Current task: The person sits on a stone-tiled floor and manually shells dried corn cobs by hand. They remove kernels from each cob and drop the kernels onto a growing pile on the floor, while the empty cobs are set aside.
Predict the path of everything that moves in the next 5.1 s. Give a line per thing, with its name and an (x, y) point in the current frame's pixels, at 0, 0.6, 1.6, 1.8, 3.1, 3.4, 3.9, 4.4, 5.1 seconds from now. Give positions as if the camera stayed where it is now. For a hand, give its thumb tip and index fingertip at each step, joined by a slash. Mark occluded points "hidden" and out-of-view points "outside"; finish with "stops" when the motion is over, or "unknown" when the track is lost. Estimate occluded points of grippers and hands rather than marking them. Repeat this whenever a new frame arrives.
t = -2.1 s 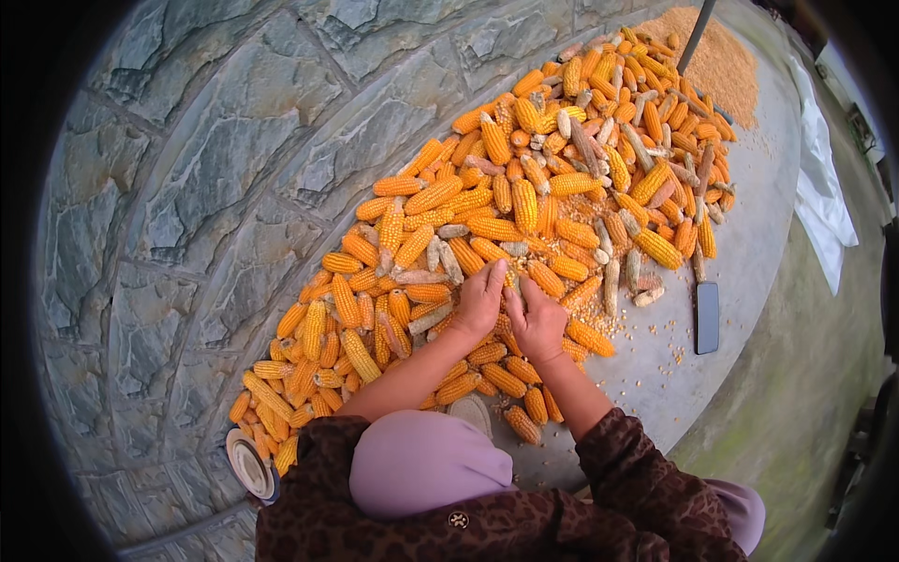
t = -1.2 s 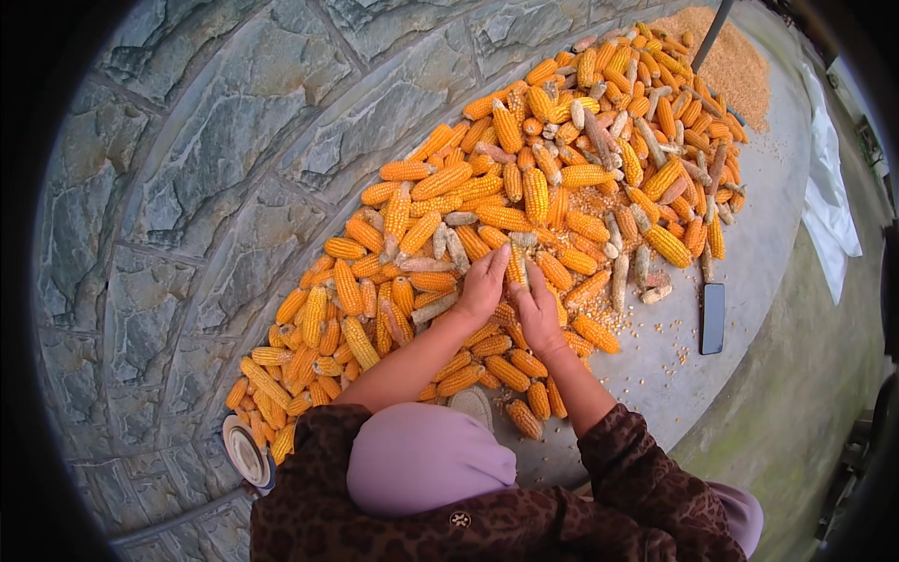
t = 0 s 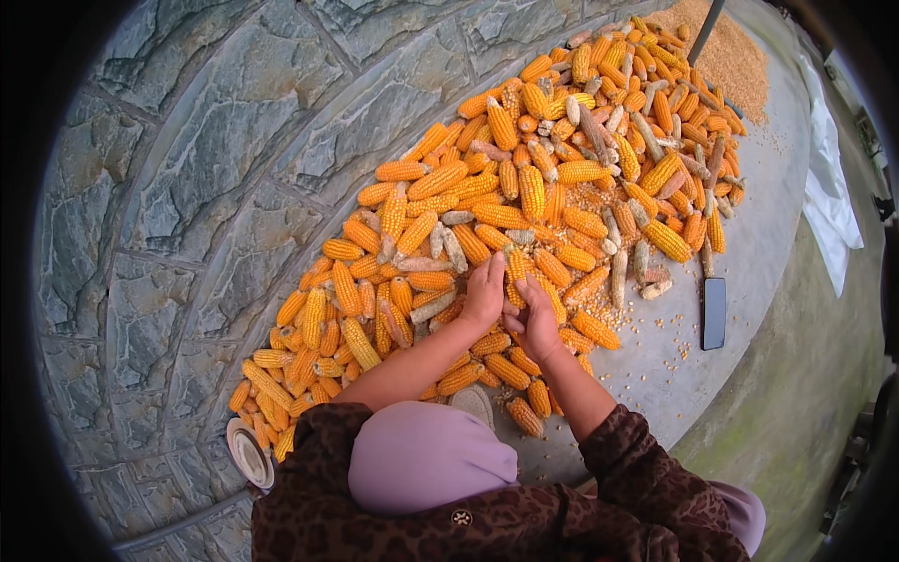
left hand: (501, 250)/(514, 261) (496, 248)/(512, 272) (495, 241)/(503, 248) (504, 243)/(511, 246) (529, 293)/(532, 295) (529, 296)/(531, 299) (532, 303)/(534, 304) (534, 303)/(535, 305) (518, 296)/(509, 299)
right hand: (519, 281)/(509, 268) (513, 281)/(510, 266) (503, 288)/(524, 254) (508, 284)/(529, 249) (542, 249)/(538, 268) (548, 247)/(538, 265) (549, 241)/(540, 260) (550, 242)/(531, 259) (547, 241)/(526, 261)

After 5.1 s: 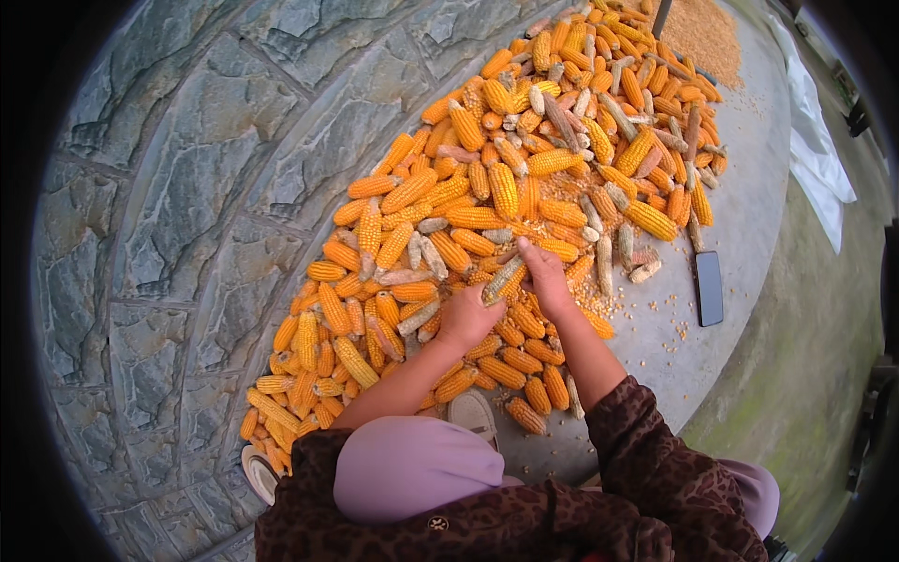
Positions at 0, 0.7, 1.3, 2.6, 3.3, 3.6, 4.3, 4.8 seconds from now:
left hand: (504, 296)/(496, 300) (519, 300)/(500, 314) (517, 295)/(500, 309) (515, 308)/(500, 319) (513, 311)/(498, 323) (513, 307)/(499, 320) (516, 312)/(505, 330) (520, 307)/(502, 319)
right hand: (525, 238)/(508, 261) (518, 247)/(518, 267) (506, 263)/(504, 255) (509, 264)/(504, 273) (495, 264)/(508, 263) (494, 267)/(505, 266) (506, 262)/(517, 260) (514, 254)/(514, 270)

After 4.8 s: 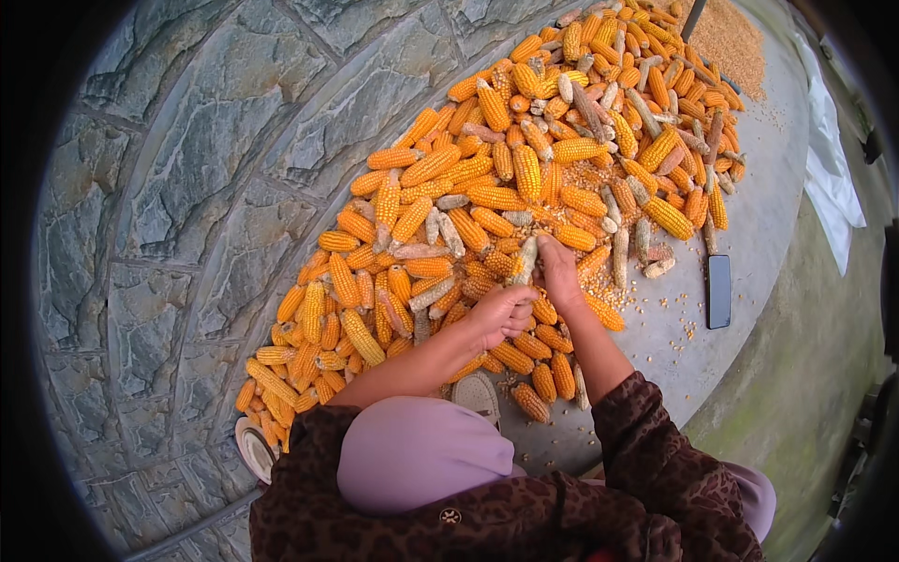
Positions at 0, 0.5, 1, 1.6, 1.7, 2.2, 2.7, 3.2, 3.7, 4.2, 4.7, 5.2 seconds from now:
corn cob with greenish-grey core: (524, 266) (518, 258) (486, 252) (522, 280) (519, 295) (489, 352) stops
orange corn cob with white tips: (537, 139) (537, 139) (537, 139) (537, 139) (537, 139) (540, 138) (499, 150) (477, 175) (546, 240) (617, 203) (639, 219) (620, 223)
left hand: (534, 291)/(516, 301) (527, 287)/(513, 302) (500, 279)/(489, 294) (487, 272)/(475, 291) (467, 232)/(461, 252) (555, 157)/(552, 145) (484, 131)/(524, 150) (479, 160)/(492, 190) (564, 204)/(565, 228) (603, 151)/(622, 200) (623, 183)/(634, 227) (612, 190)/(617, 225)
right hand: (532, 236)/(530, 253) (507, 257)/(525, 228) (475, 258)/(487, 221) (515, 234)/(498, 238) (503, 253)/(488, 249) (561, 252)/(584, 227) (535, 185)/(530, 179) (482, 163)/(485, 167) (610, 443)/(605, 443) (631, 204)/(613, 181) (642, 203)/(630, 197) (623, 205)/(614, 203)

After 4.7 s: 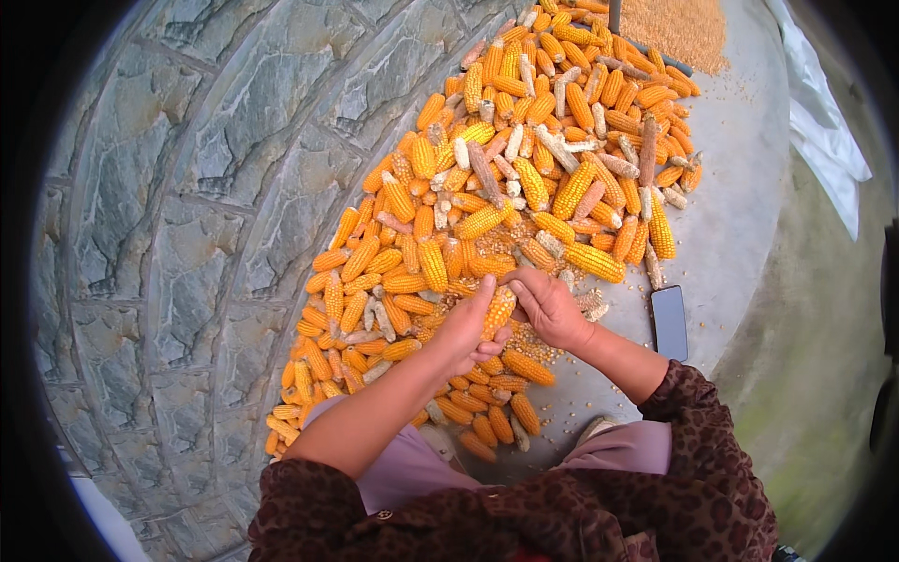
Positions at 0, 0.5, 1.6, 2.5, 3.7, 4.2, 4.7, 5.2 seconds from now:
orange corn cob with white tips: (499, 312) (486, 315) (474, 315) (482, 320) (474, 317) (485, 323) stops
left hand: (486, 274)/(510, 311) (479, 282)/(496, 309) (469, 293)/(486, 310) (477, 301)/(491, 319) (465, 290)/(486, 315) stops
right hand: (510, 289)/(503, 282) (496, 292)/(492, 287) (488, 306)/(470, 289) (500, 313)/(481, 285) (490, 322)/(473, 287) (503, 316)/(482, 286) (502, 320)/(482, 287) (486, 315)/(472, 293)

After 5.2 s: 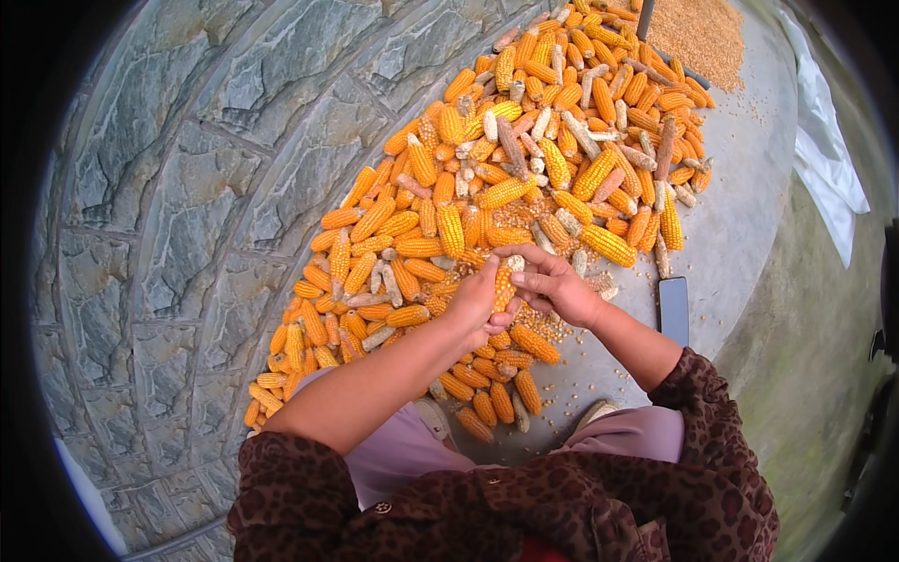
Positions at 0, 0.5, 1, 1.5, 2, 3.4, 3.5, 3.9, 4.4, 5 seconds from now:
orange corn cob with white tips: (506, 282) (514, 282) (509, 283) (508, 278) (515, 272) (516, 234) (511, 234) (534, 244) (524, 256) (526, 259)
left hand: (493, 257)/(513, 283) (497, 254)/(511, 271) (496, 256)/(510, 269) (496, 253)/(510, 259) (514, 257)/(503, 263) (519, 243)/(525, 251) (519, 240)/(522, 248) (527, 252)/(543, 270) (517, 269)/(529, 269) (518, 252)/(534, 265)
right hand: (513, 277)/(497, 255) (526, 282)/(503, 259) (521, 286)/(500, 262) (517, 270)/(501, 255) (528, 271)/(520, 270) (535, 243)/(506, 229) (533, 242)/(507, 234) (538, 227)/(526, 211) (524, 253)/(519, 233) (544, 228)/(525, 230)

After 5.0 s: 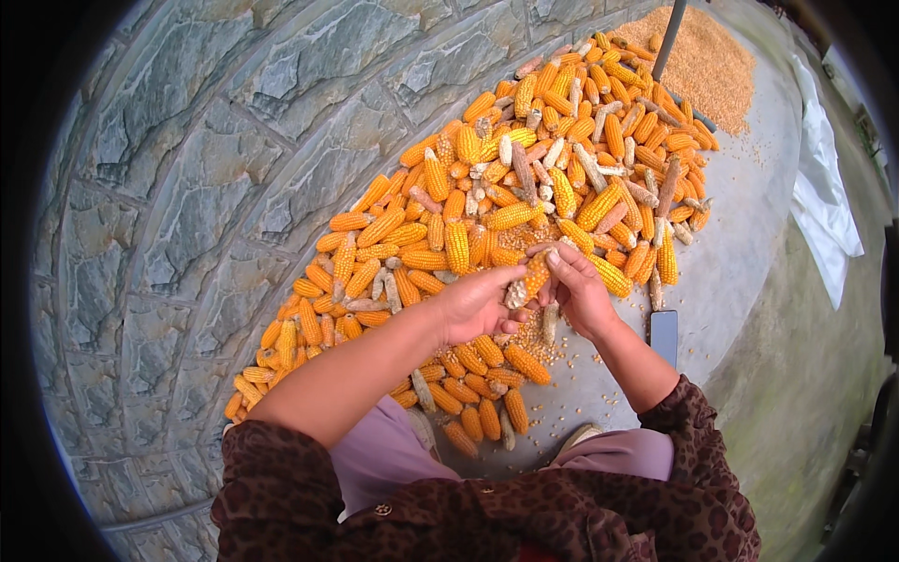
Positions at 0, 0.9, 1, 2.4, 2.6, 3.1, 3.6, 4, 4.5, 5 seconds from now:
orange corn cob with white tips: (531, 280) (529, 269) (528, 270) (529, 275) (521, 272) (519, 279) (510, 282) (505, 277) (500, 274) (506, 278)
left hand: (525, 272)/(538, 286) (521, 262)/(538, 279) (520, 261)/(537, 275) (529, 280)/(521, 281) (519, 274)/(512, 280) (523, 289)/(514, 265) (525, 282)/(498, 252) (516, 267)/(486, 250) (511, 263)/(493, 252) (519, 271)/(482, 246)
right hand: (551, 252)/(533, 252) (543, 262)/(529, 261) (539, 268)/(529, 267) (535, 289)/(532, 288) (530, 285)/(527, 286) (533, 286)/(530, 295) (521, 295)/(520, 302) (523, 293)/(519, 293) (519, 290)/(514, 286) (520, 296)/(512, 288)

